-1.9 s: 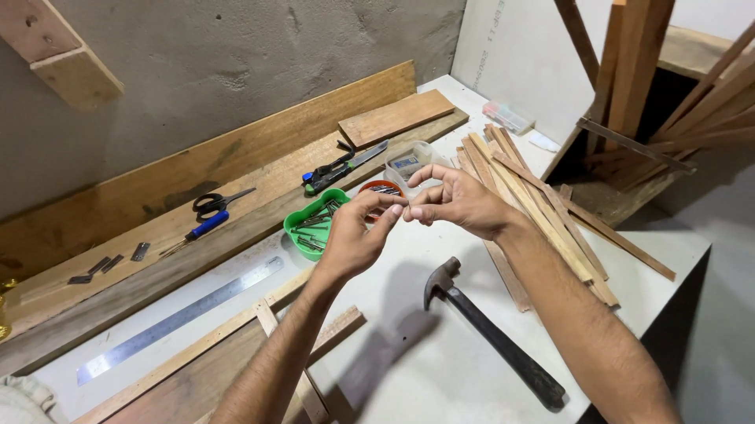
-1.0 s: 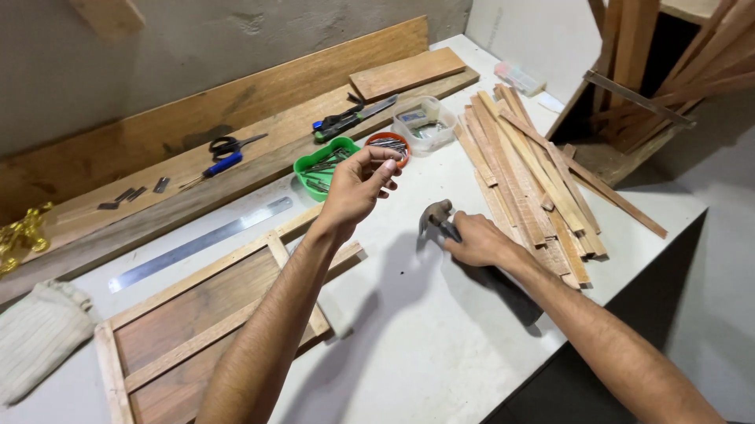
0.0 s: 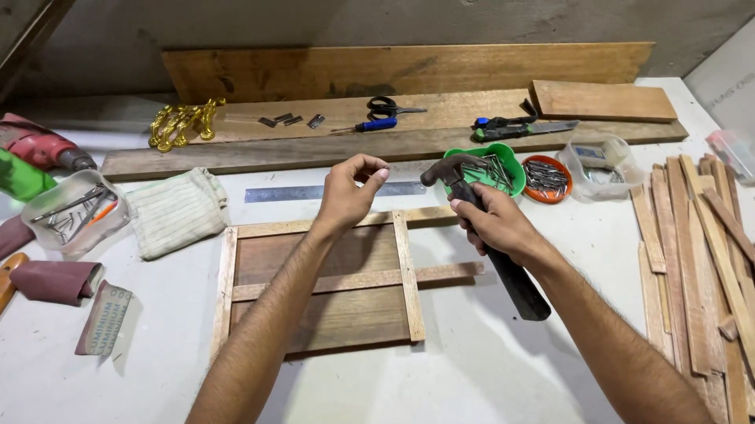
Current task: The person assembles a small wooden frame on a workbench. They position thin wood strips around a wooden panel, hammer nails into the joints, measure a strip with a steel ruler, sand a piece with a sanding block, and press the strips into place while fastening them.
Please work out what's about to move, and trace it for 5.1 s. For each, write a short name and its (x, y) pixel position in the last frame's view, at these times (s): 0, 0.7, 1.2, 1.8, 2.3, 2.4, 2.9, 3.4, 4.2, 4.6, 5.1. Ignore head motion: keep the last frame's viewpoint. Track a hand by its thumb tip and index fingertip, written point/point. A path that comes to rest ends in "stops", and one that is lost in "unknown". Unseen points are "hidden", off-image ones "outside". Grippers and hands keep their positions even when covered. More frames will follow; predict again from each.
claw hammer with black handle: (491, 236) (531, 282) (543, 326) (536, 327) (536, 327) (536, 327) (536, 327) (533, 318) (515, 278) (435, 258) (434, 259)
small steel nail: (388, 168) (381, 209) (377, 213) (372, 205) (372, 211) (372, 210) (372, 208) (462, 210) (398, 193) (383, 227) (384, 235)
left hand: (387, 172)/(387, 170) (380, 213)/(379, 211) (372, 214)/(372, 214) (368, 208)/(367, 206) (370, 213)/(367, 211) (370, 213)/(369, 212) (370, 210)/(369, 210) (460, 213)/(457, 210) (394, 195)/(393, 192) (378, 234)/(380, 229) (380, 241)/(382, 236)
right hand: (454, 203)/(460, 211) (498, 239)/(509, 233) (517, 281)/(544, 289) (408, 234)/(391, 198) (395, 230)/(387, 213) (396, 228)/(389, 212) (403, 235)/(390, 202) (503, 253)/(522, 247) (473, 243)/(490, 249) (398, 242)/(416, 237) (395, 244)/(411, 235)

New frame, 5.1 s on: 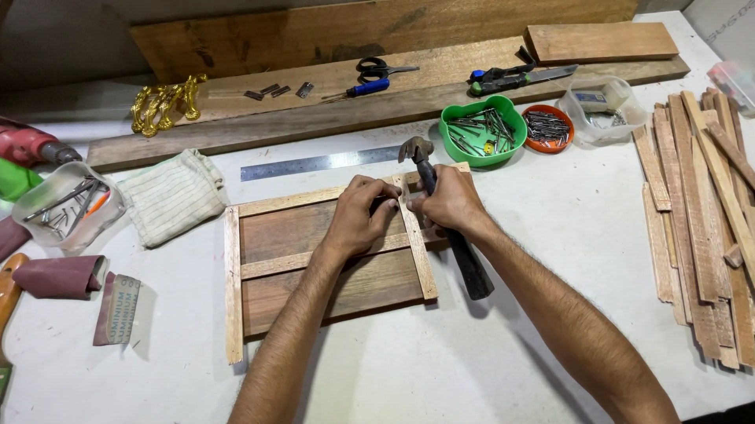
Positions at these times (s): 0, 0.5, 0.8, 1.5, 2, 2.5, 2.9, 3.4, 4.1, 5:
claw hammer with black handle: (448, 218) (448, 219) (447, 217) (450, 213) (451, 214) (455, 215) (459, 216) (460, 218) (461, 219) (466, 213)
small steel nail: (398, 197) (397, 196) (397, 198) (397, 203) (398, 208) (387, 178) (393, 174) (394, 178) stops
left hand: (393, 203)/(396, 197) (393, 203)/(396, 199) (393, 203)/(395, 200) (394, 208)/(393, 205) (395, 215)/(393, 210) (383, 180)/(384, 180) (391, 174)/(390, 174) (391, 177)/(390, 176) (395, 178)/(391, 178) (397, 181)/(393, 180)
right hand: (410, 205)/(425, 194) (410, 205)/(423, 192) (410, 205)/(422, 190) (410, 207)/(420, 189) (408, 207)/(421, 190) (410, 210)/(427, 192) (406, 209)/(422, 190) (408, 210)/(435, 188) (408, 211)/(438, 190) (424, 191)/(445, 176)

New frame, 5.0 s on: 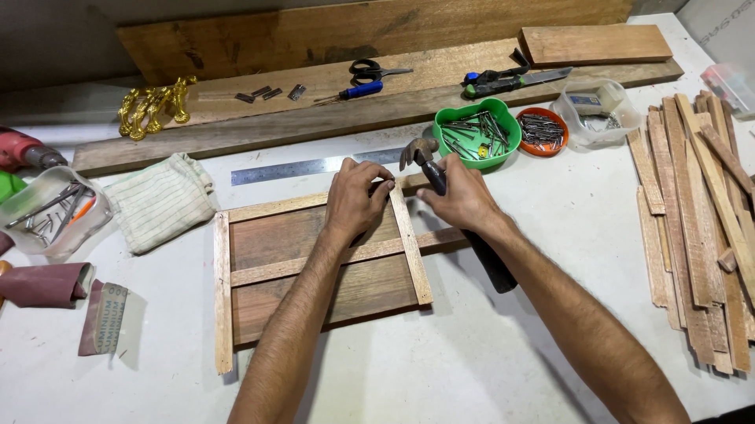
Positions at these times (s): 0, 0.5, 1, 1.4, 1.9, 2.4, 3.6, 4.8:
claw hammer with black handle: (462, 216) (472, 210) (469, 207) (463, 224) (453, 229) (470, 207) (462, 230) (586, 294)
left hand: (393, 185)/(389, 183) (393, 186)/(388, 183) (392, 186)/(389, 183) (392, 186)/(389, 183) (406, 204)/(389, 185) (405, 201)/(382, 173) (408, 204)/(384, 172) (500, 235)/(504, 198)
right hand: (420, 195)/(441, 179) (430, 177)/(435, 180) (430, 172)/(435, 180) (418, 202)/(434, 202) (403, 221)/(436, 187) (429, 174)/(430, 159) (419, 193)/(426, 195) (527, 221)/(551, 200)

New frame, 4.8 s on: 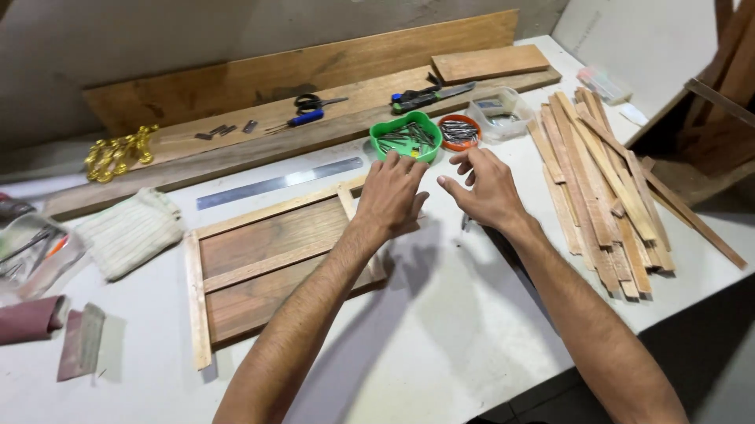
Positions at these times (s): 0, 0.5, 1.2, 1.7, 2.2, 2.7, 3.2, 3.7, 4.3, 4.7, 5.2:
steel ruler: (281, 183) (281, 183) (261, 189) (257, 193) (236, 183) (181, 185) (262, 171) (300, 236) (301, 247) (303, 254) (301, 257)
left hand: (424, 199)/(420, 169) (234, 193)/(217, 170) (199, 205)/(187, 190) (200, 205)/(189, 193) (173, 206)/(168, 202) (124, 214)/(119, 207) (178, 209)/(174, 199) (177, 275)/(172, 271) (180, 285)/(171, 273) (270, 254)/(256, 239) (338, 249)/(324, 234)
right hand: (439, 181)/(454, 162) (291, 188)/(297, 178) (291, 180)/(288, 163) (295, 184)/(294, 177) (282, 171)/(284, 167) (253, 152)/(241, 152) (292, 160)/(280, 150) (312, 246)/(299, 227) (311, 260)/(305, 237) (351, 210)/(353, 199) (372, 243)/(363, 218)

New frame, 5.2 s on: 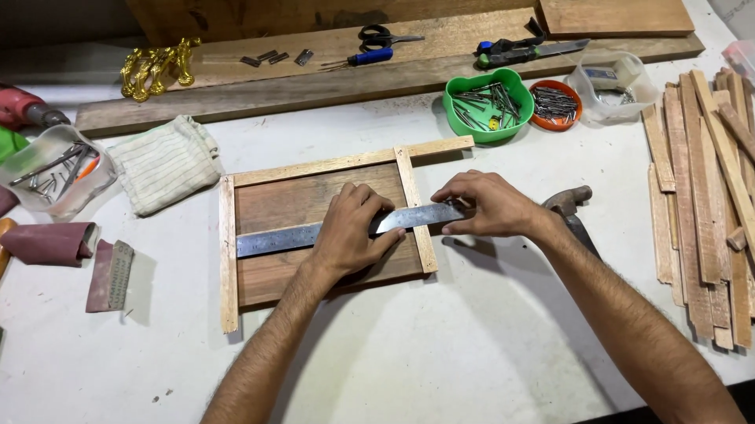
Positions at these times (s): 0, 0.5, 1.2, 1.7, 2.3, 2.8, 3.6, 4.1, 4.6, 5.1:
steel ruler: (354, 228) (351, 229) (351, 230) (351, 230) (350, 228) (315, 117) (301, 128) stops
left hand: (402, 234)/(387, 211) (399, 238)/(385, 214) (399, 238)/(387, 215) (401, 238)/(387, 215) (402, 231)/(388, 207) (281, 142)/(268, 116) (310, 128)/(301, 109) (490, 126)/(485, 109) (544, 116)/(542, 101) (539, 108)/(541, 96)
right hand: (443, 236)/(436, 201) (430, 235)/(423, 204) (432, 236)/(426, 205) (429, 235)/(424, 206) (435, 224)/(427, 197) (391, 125)/(390, 99) (413, 127)/(415, 108) (588, 116)/(596, 108) (572, 113)/(569, 113) (539, 118)/(563, 112)

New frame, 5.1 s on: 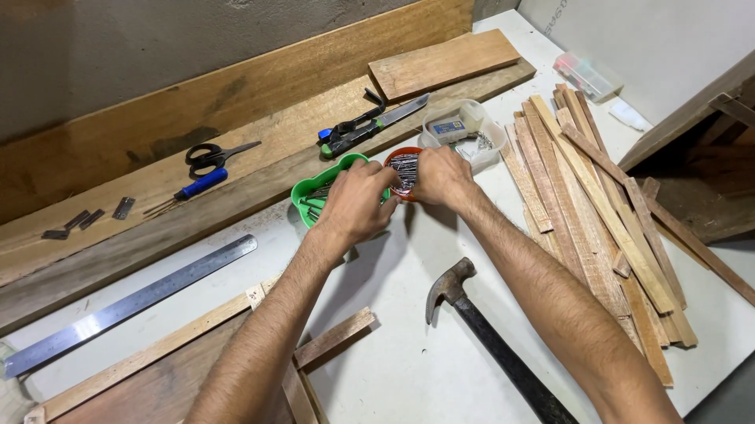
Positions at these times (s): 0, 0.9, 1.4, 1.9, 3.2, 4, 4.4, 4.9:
frame of thin wood strips: (189, 406) (189, 406) (189, 406) (187, 423) outside outside (165, 423) (165, 423)
small steel nail: hidden (386, 206) (145, 328) hidden hidden hidden hidden hidden
left hand: (395, 200)/(394, 187) (381, 217)/(381, 206) (146, 334)/(144, 331) outside (34, 416)/(20, 423) (249, 304)/(242, 308) (296, 261)/(288, 264) (401, 223)/(391, 211)
right hand: (412, 194)/(433, 181) (399, 218)/(393, 209) (268, 330)/(297, 312) (251, 328)/(289, 307) (302, 302)/(316, 298) (339, 242)/(338, 238) (375, 212)/(373, 206) (417, 193)/(415, 186)

